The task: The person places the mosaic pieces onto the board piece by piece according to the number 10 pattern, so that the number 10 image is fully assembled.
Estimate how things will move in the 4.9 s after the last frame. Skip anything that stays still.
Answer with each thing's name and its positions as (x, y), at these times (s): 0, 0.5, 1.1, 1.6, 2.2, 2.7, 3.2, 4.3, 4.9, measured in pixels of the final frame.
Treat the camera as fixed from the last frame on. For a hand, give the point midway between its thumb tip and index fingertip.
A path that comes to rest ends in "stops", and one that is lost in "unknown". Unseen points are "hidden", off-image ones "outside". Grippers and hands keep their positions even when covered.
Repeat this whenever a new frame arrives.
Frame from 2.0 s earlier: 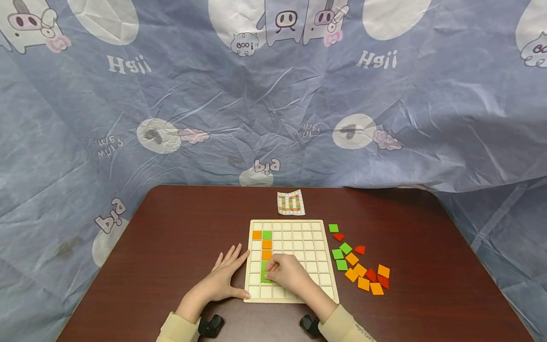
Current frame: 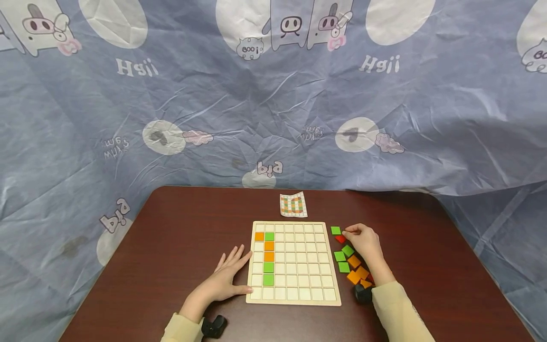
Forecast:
green square tile: (336, 230) (335, 229) (335, 229) (339, 225) (312, 226) (270, 254) (256, 276) stops
right hand: (352, 233) (342, 228) (341, 233) (346, 227) (318, 226) (277, 252) (262, 275) (273, 262) (330, 233)

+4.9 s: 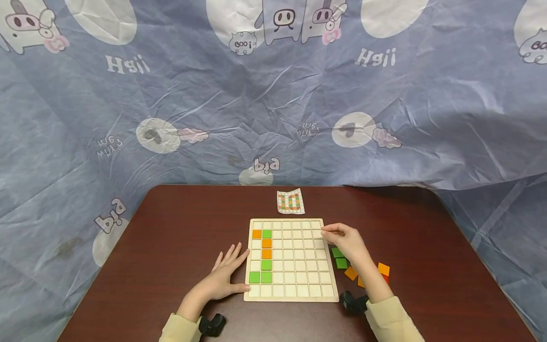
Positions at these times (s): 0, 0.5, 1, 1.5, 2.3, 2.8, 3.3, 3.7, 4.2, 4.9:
green square tile: (345, 247) (345, 247) (345, 247) (344, 246) (343, 247) (338, 237) (304, 248) (283, 265) (278, 275) (278, 277)
right hand: (328, 230) (359, 238) (353, 245) (351, 247) (351, 248) (344, 237) (311, 246) (288, 263) (283, 272) (284, 277)

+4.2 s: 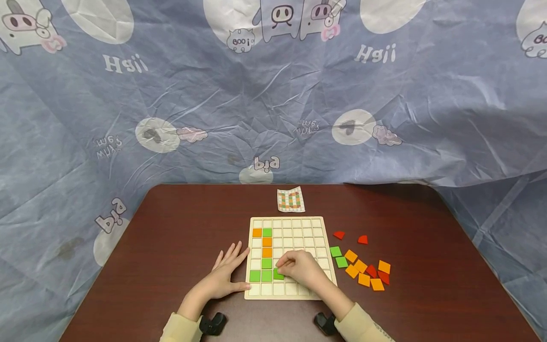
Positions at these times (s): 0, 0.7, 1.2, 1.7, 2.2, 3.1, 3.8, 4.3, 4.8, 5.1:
red quarter-circle tile: (339, 234) (339, 234) (339, 234) (339, 234) (339, 235) (341, 234) (339, 229) (317, 221) (293, 225) (288, 230)
right hand: (283, 271) (284, 276) (290, 256) (333, 224) (345, 229) (345, 237) (345, 228) (325, 218) (301, 221) (294, 227)

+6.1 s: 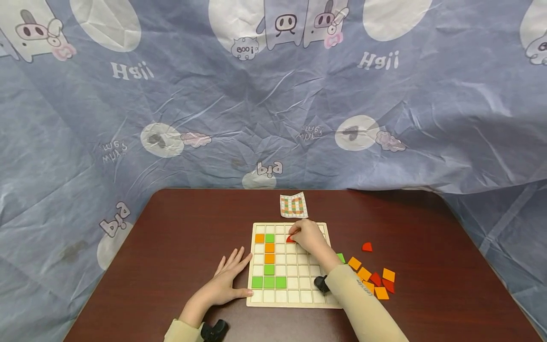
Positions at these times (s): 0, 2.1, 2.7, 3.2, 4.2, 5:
green square tile: (341, 257) (340, 257) (326, 235) (308, 230) (300, 238) (300, 239)
right hand: (296, 237) (345, 260) (330, 234) (312, 228) (305, 237) (329, 226)

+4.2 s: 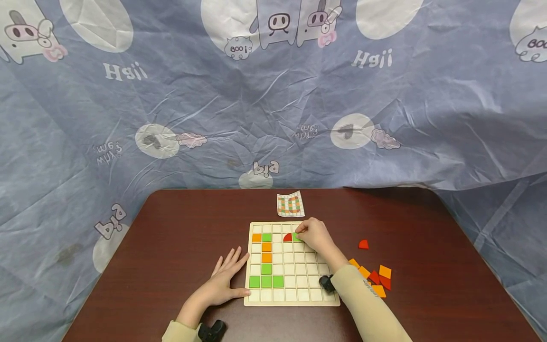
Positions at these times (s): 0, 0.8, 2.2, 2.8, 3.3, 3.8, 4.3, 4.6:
red quarter-circle tile: (363, 244) (363, 244) (363, 246) (360, 241) (328, 231) (309, 235) stops
right hand: (302, 236) (326, 224) (367, 248) (363, 245) (333, 230) (316, 235) stops

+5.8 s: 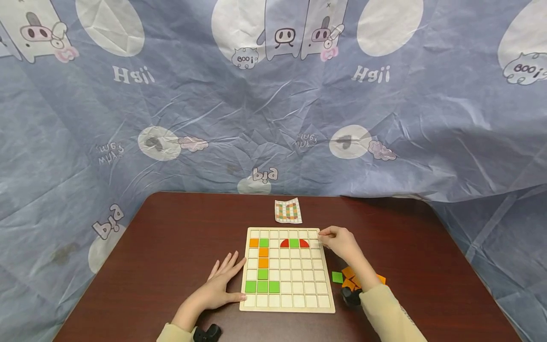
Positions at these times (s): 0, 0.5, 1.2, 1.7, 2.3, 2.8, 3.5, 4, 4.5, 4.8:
orange square tile: (348, 273) (348, 273) (348, 272) (347, 271) (346, 270) (345, 266) (319, 247) (308, 250) stops
right hand: (325, 238) (346, 258) (353, 272) (354, 273) (353, 272) (349, 267) (323, 244) (315, 247) (312, 251) (313, 252)

